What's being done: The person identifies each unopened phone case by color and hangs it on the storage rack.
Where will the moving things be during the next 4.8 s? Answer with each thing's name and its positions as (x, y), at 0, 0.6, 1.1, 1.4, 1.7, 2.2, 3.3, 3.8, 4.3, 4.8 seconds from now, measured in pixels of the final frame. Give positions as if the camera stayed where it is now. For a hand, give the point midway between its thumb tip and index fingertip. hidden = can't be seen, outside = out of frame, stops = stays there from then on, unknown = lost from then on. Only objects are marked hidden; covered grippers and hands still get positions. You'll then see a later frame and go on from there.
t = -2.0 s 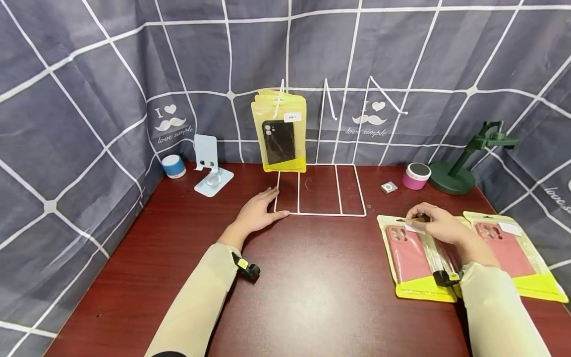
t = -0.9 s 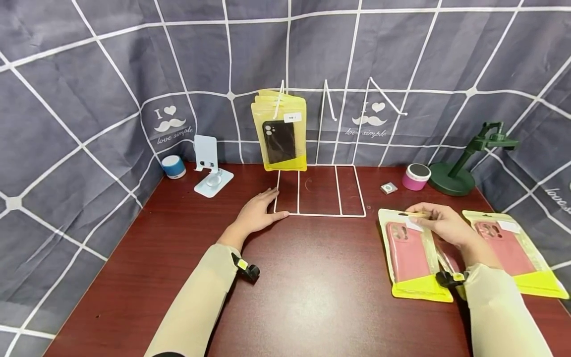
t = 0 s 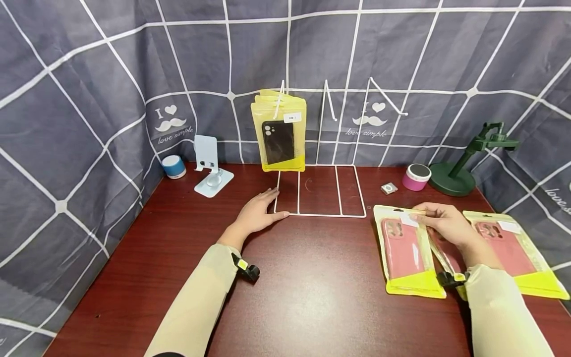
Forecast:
pink phone case in yellow pouch: (406, 250) (381, 219) (330, 175) (327, 162) (328, 162) (329, 155) (329, 138) stops
right hand: (415, 216) (402, 184) (353, 131) (352, 125) (354, 125) (348, 129) (336, 143) (342, 144) (352, 139) (358, 136)

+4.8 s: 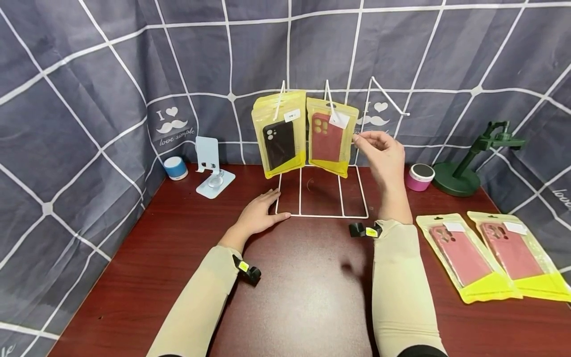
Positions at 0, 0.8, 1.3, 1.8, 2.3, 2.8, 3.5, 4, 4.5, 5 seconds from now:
pink phone case in yellow pouch: (464, 256) (464, 256) (457, 256) (445, 254) (443, 252) (439, 249) (430, 247) stops
right hand: (359, 137) (413, 179) (455, 233) (445, 230) (439, 231) (438, 226) (429, 218) stops

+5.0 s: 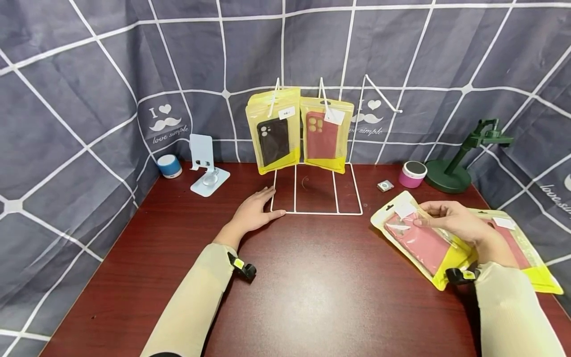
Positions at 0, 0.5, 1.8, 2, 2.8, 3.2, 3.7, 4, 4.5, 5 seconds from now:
pink phone case in yellow pouch: (421, 239) (421, 238) (339, 165) (336, 157) (341, 156) (339, 155) (337, 153) (335, 152) (333, 152) (325, 143)
right hand: (419, 216) (418, 215) (347, 151) (345, 140) (349, 141) (347, 141) (346, 142) (345, 143) (344, 143) (337, 135)

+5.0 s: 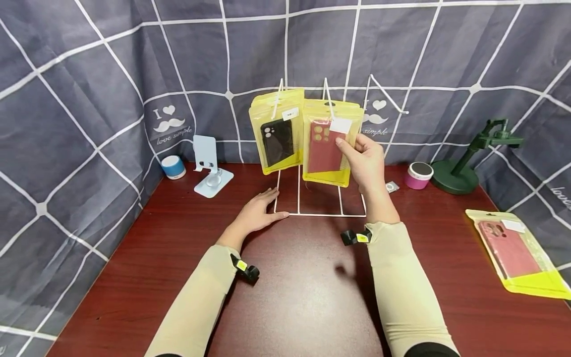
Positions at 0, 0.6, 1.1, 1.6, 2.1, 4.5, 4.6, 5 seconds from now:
pink phone case in yellow pouch: (515, 252) (515, 252) (515, 252) (515, 252) (511, 251) (469, 207) (458, 201) (364, 171)
right hand: (341, 136) (349, 136) (382, 126) (416, 159) (504, 207) (479, 193) (467, 189) (375, 157)

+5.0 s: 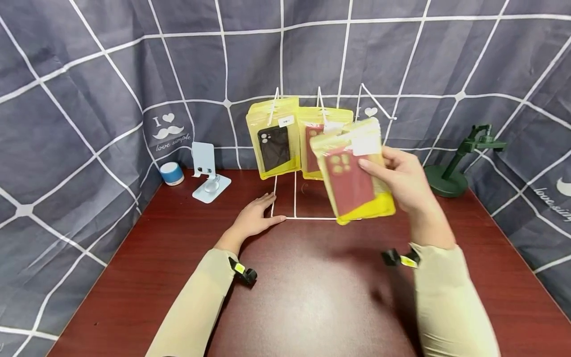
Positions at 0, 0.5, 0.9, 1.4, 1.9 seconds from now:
pink phone case in yellow pouch: (353, 172) (338, 162) (335, 165) (326, 156) (324, 153)
right hand: (365, 160) (347, 149) (342, 151) (335, 145) (335, 145)

